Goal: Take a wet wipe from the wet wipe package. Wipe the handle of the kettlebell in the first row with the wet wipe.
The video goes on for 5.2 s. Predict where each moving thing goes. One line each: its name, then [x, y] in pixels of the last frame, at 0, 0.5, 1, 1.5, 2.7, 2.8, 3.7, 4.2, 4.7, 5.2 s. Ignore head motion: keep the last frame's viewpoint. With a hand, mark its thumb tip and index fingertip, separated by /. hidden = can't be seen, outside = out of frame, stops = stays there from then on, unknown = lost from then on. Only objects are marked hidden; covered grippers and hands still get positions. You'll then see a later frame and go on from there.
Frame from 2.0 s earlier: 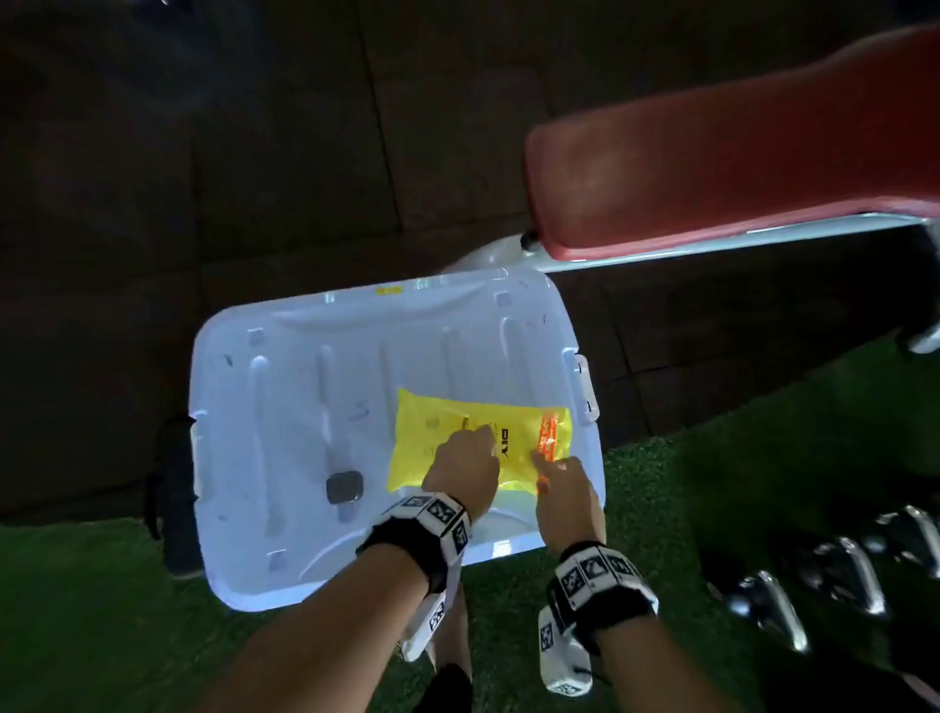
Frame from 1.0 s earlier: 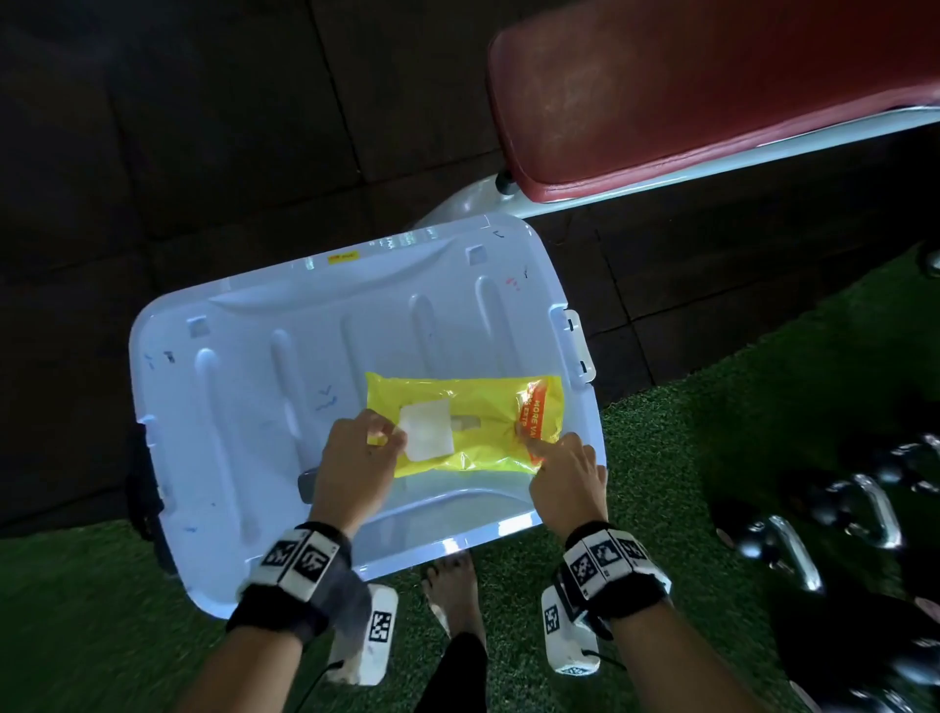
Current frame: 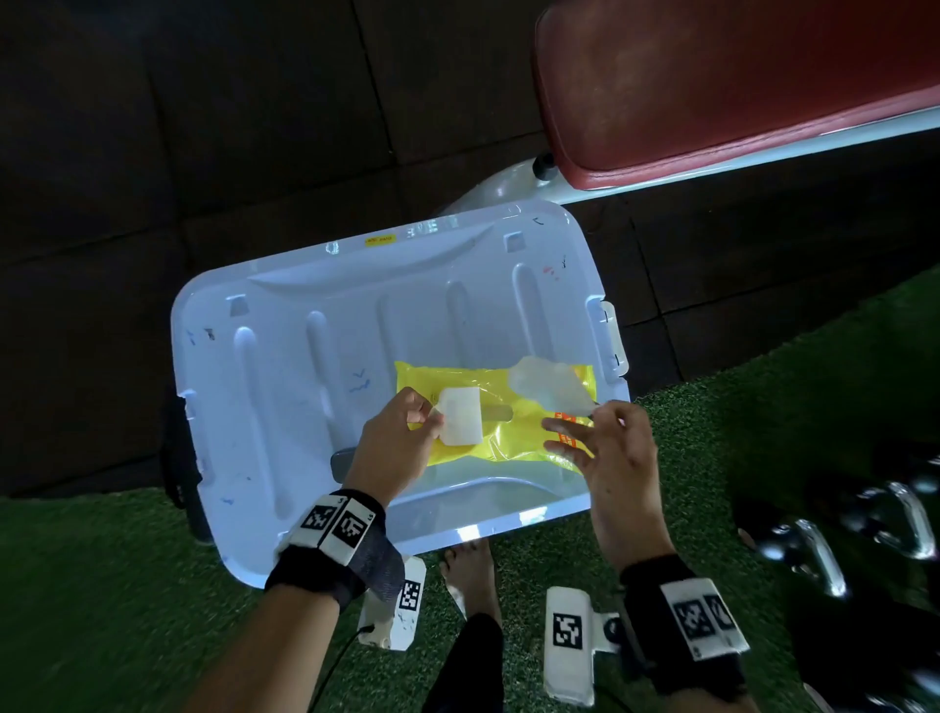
yellow wet wipe package: [495, 413] [496, 415] [504, 416] [543, 427] hidden hidden hidden hidden hidden hidden
white wet wipe: [551, 385] [520, 403] [653, 449] [935, 617] [839, 576] [831, 564] [803, 579] [800, 587] [833, 562] [816, 539]
small black kettlebell with chrome handle: [793, 551] [793, 551] [793, 551] [793, 551] [787, 543] [784, 539] [791, 547] [815, 566] [782, 545] [778, 540]
left hand: [445, 410]/[435, 419] [512, 429]/[506, 426] [556, 472]/[533, 410] [730, 572]/[729, 577] [765, 559]/[774, 527] [765, 559]/[774, 527] [771, 566]/[785, 537] [806, 576]/[805, 589] [827, 558]/[850, 556] [806, 531]/[830, 535]
right hand: [601, 409]/[593, 413] [522, 434]/[520, 411] [647, 460]/[650, 442] [913, 611]/outside [826, 579]/[832, 570] [814, 571]/[828, 563] [807, 580]/[806, 571] [798, 593]/[812, 603] [789, 565]/[807, 571] [789, 551]/[798, 555]

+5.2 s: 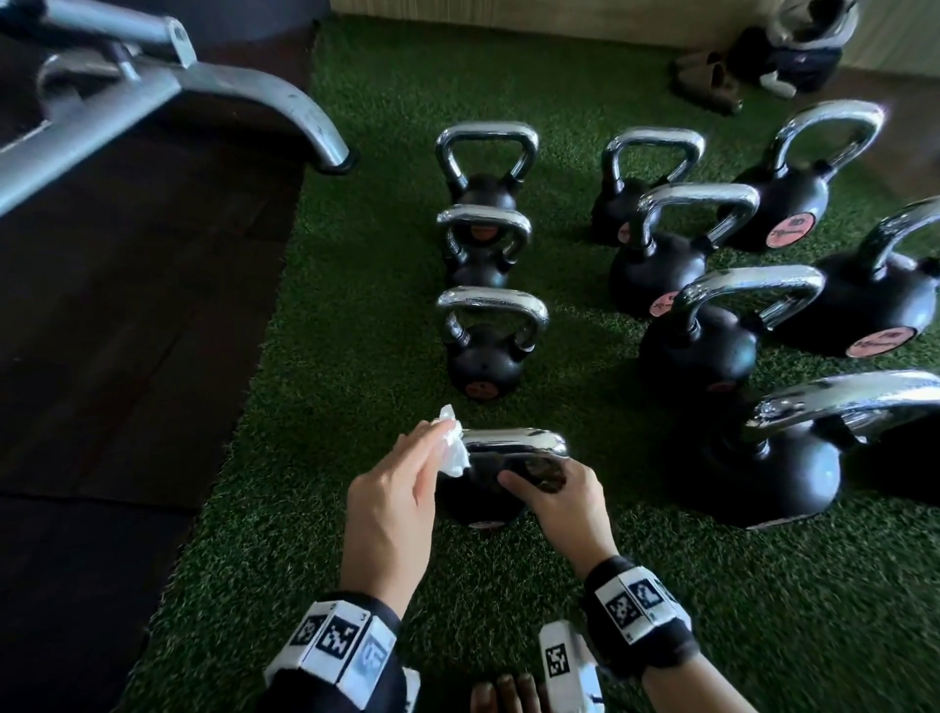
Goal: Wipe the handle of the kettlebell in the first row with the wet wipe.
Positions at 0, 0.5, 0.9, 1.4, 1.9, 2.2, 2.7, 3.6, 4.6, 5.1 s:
white wet wipe: [451, 444] [434, 479] [457, 438] [467, 417] [489, 465] [505, 535] [465, 453] [504, 413] [496, 421] [483, 493]
small black kettlebell with chrome handle: [493, 479] [494, 477] [491, 480] [488, 472] [492, 480] [496, 470] [493, 475] [495, 476] [481, 461] [466, 457]
left hand: [434, 454]/[446, 421] [428, 484]/[426, 460] [459, 436]/[446, 430] [466, 411]/[464, 405] [492, 469]/[487, 458] [513, 535]/[508, 515] [464, 458]/[460, 444] [516, 513]/[473, 433] [501, 513]/[498, 442] [493, 522]/[488, 485]
right hand: [504, 476]/[520, 461] [503, 477]/[522, 463] [516, 541]/[526, 542] [483, 483]/[489, 487] [482, 484]/[488, 486] [484, 486]/[494, 491] [518, 441]/[516, 418] [499, 429]/[511, 450] [489, 436]/[488, 417] [471, 497]/[477, 484]

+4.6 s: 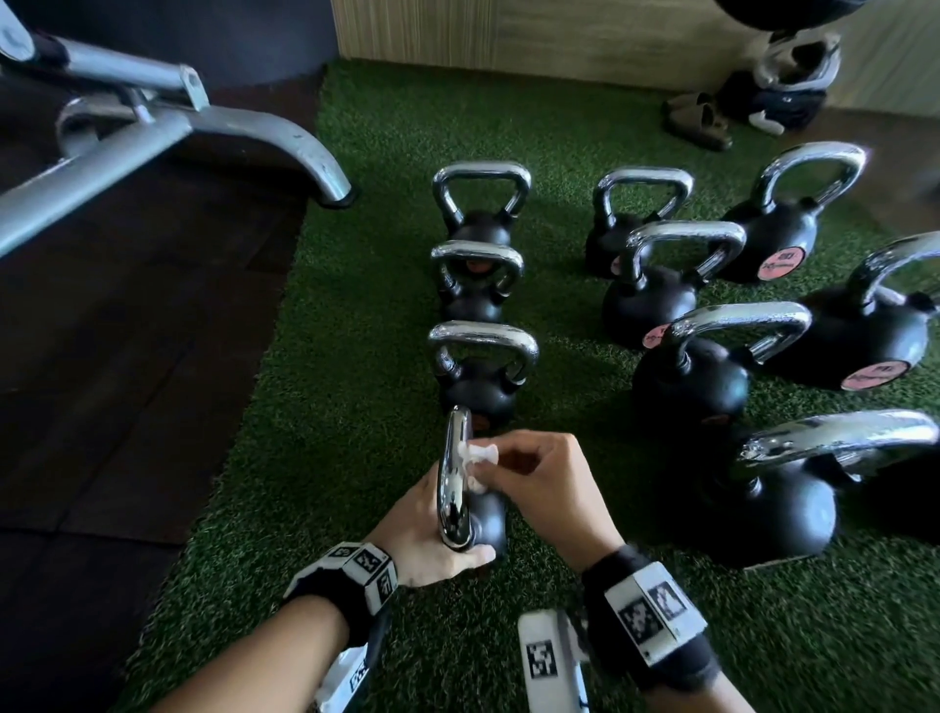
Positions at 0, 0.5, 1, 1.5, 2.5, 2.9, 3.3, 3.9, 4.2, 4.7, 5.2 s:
white wet wipe: [482, 456] [469, 530] [477, 506] [484, 483] [464, 461] [485, 544] [497, 533] [535, 433] [490, 298] [494, 313] [532, 333]
small black kettlebell with chrome handle: [470, 495] [456, 490] [470, 513] [473, 514] [479, 519] [473, 515] [462, 508] [474, 516] [474, 516] [474, 516] hidden
left hand: [489, 550]/[487, 476] [481, 560]/[477, 521] [485, 576]/[491, 482] [485, 571]/[505, 504] [480, 582]/[485, 488] [457, 504]/[481, 460] [455, 466]/[465, 445] [383, 469]/[411, 443] [457, 405]/[442, 361] [477, 400]/[469, 373] [481, 391]/[477, 364]
right hand: [475, 472]/[474, 452] [456, 534]/[463, 521] [461, 537]/[455, 534] [478, 497]/[464, 481] [478, 474]/[492, 480] [476, 534]/[455, 548] [457, 566]/[474, 549] [530, 452]/[513, 424] [498, 316]/[485, 303] [497, 341]/[497, 340] [527, 351]/[525, 334]

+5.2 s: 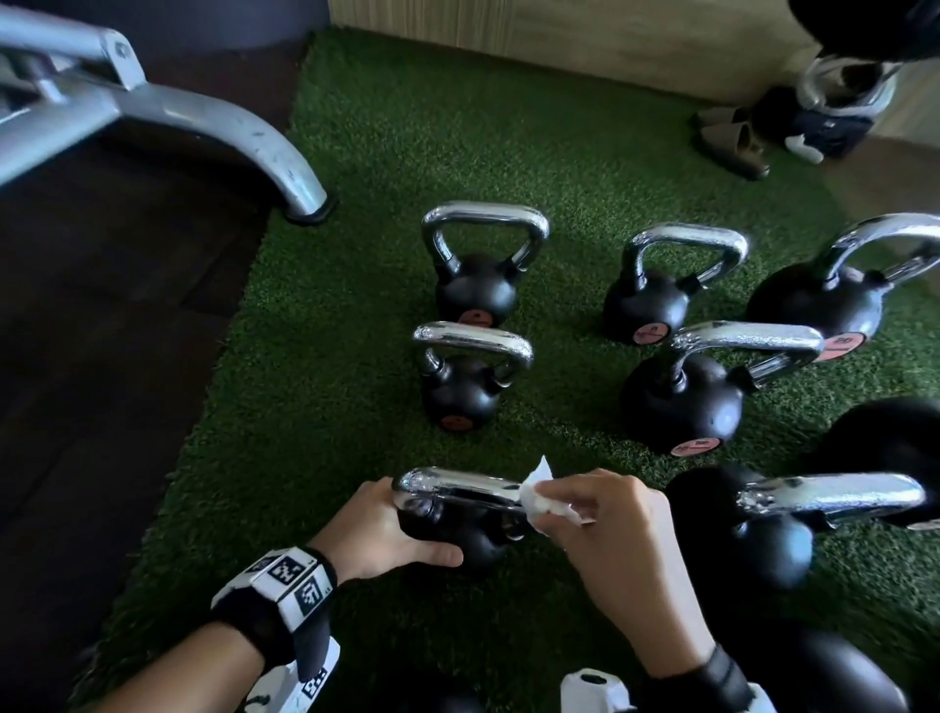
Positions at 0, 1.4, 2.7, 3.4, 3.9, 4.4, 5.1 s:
white wet wipe: [540, 494] [479, 499] [427, 464] [446, 446] [458, 488] [455, 587] [456, 459]
small black kettlebell with chrome handle: [461, 517] [492, 530] [462, 517] [460, 506] [464, 514] [464, 505] [467, 540]
left hand: [464, 561]/[462, 497] [474, 505]/[496, 460] [429, 468]/[442, 470] [450, 443]/[459, 427] [456, 484]/[455, 481] [466, 586]/[469, 559] [445, 461]/[445, 450]
right hand: [533, 520]/[531, 496] [496, 576]/[506, 524] [489, 588]/[488, 578] [462, 526]/[463, 480] [462, 530]/[464, 484] [455, 527]/[462, 488] [461, 494]/[465, 446]

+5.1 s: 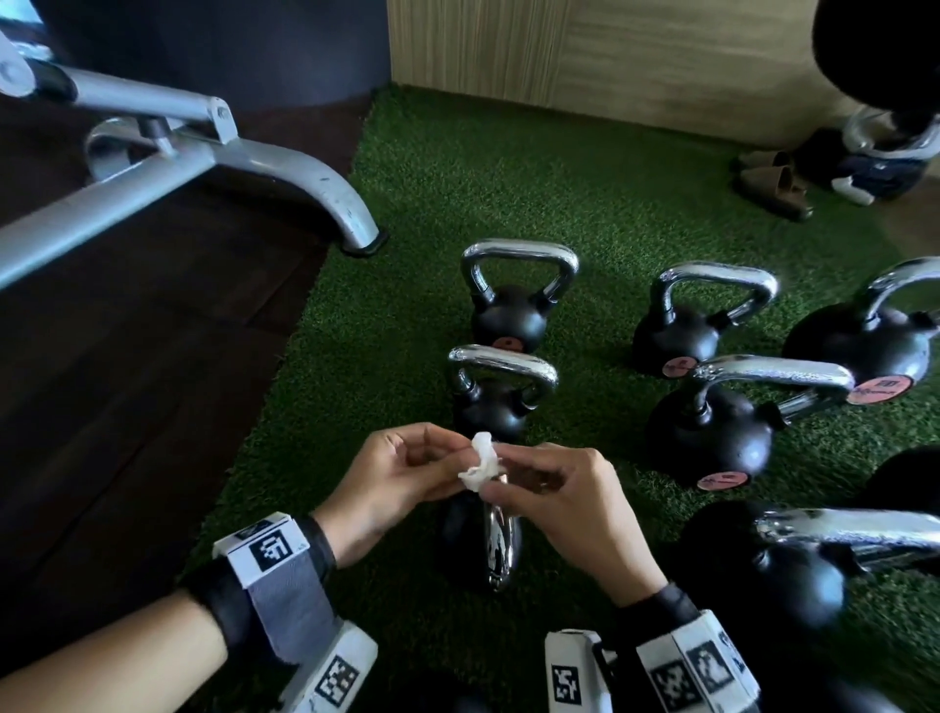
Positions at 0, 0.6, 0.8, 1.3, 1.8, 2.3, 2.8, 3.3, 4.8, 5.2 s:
white wet wipe: [480, 463] [542, 479] [523, 477] [505, 453] [497, 425] [467, 493] [477, 513] [476, 519] hidden [516, 455]
small black kettlebell with chrome handle: [486, 537] [491, 523] [497, 520] [481, 498] [476, 491] [468, 484] [473, 494] [476, 504] [488, 520] [484, 518]
left hand: [470, 463]/[471, 455] [483, 621]/[476, 470] [525, 579]/[486, 461] [486, 551]/[487, 455] [488, 540]/[486, 461] [478, 540]/[498, 513] [486, 548]/[492, 523] [478, 564]/[509, 490] [468, 586]/[504, 475] [501, 553]/[481, 536]
right hand: [483, 494]/[489, 452] [544, 492]/[544, 473] [516, 489]/[512, 473] [501, 462]/[497, 458] [507, 426]/[495, 415] [477, 499]/[471, 485] [486, 516]/[474, 510] [474, 526]/[464, 520] [508, 482]/[512, 492] [535, 472]/[487, 440]

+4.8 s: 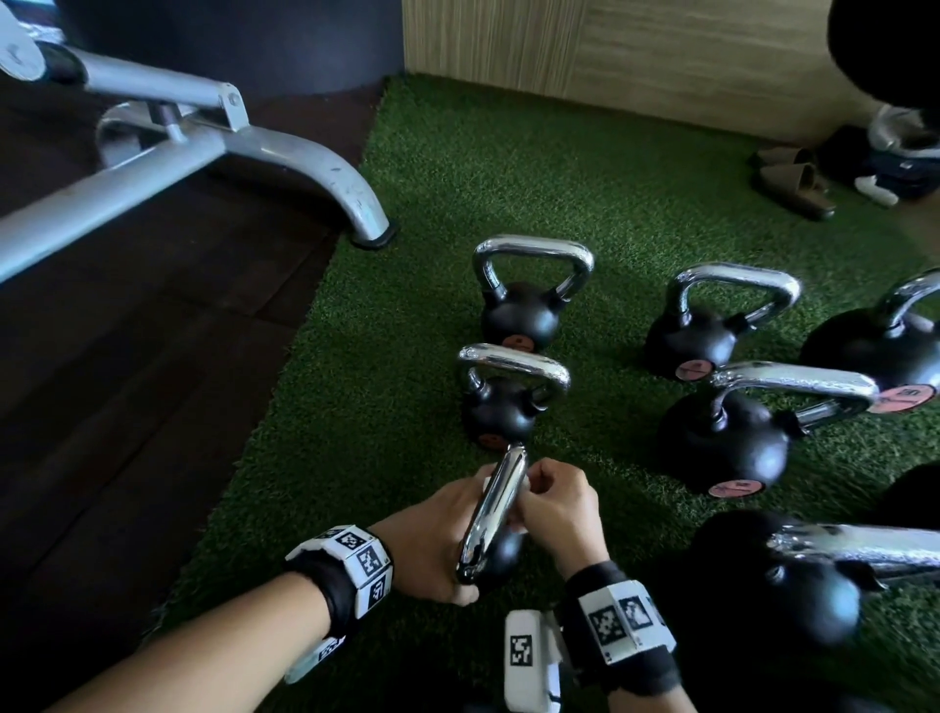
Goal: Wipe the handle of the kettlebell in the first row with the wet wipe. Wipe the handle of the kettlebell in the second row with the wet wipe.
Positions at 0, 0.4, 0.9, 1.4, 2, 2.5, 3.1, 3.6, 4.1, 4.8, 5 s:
white wet wipe: hidden [526, 459] [554, 529] [566, 521] [561, 354] [517, 350] [545, 375] [573, 394] [576, 415] [497, 325] [497, 325]
left hand: [474, 589]/[513, 478] [511, 561]/[491, 543] [452, 506]/[485, 493] [469, 468]/[479, 441] [421, 396]/[432, 376] [480, 422]/[478, 386] [498, 418]/[489, 391] [494, 420]/[486, 392] [464, 425]/[461, 424] [487, 315]/[500, 306] [486, 330]/[505, 307]
right hand: [517, 485]/[522, 496] [546, 477]/[497, 442] [549, 540]/[530, 498] [559, 518]/[539, 492] [573, 364]/[552, 350] [511, 350]/[511, 343] [557, 372]/[539, 366] [580, 390]/[569, 383] [585, 416]/[577, 405] [545, 340]/[539, 328] [560, 422]/[558, 389]

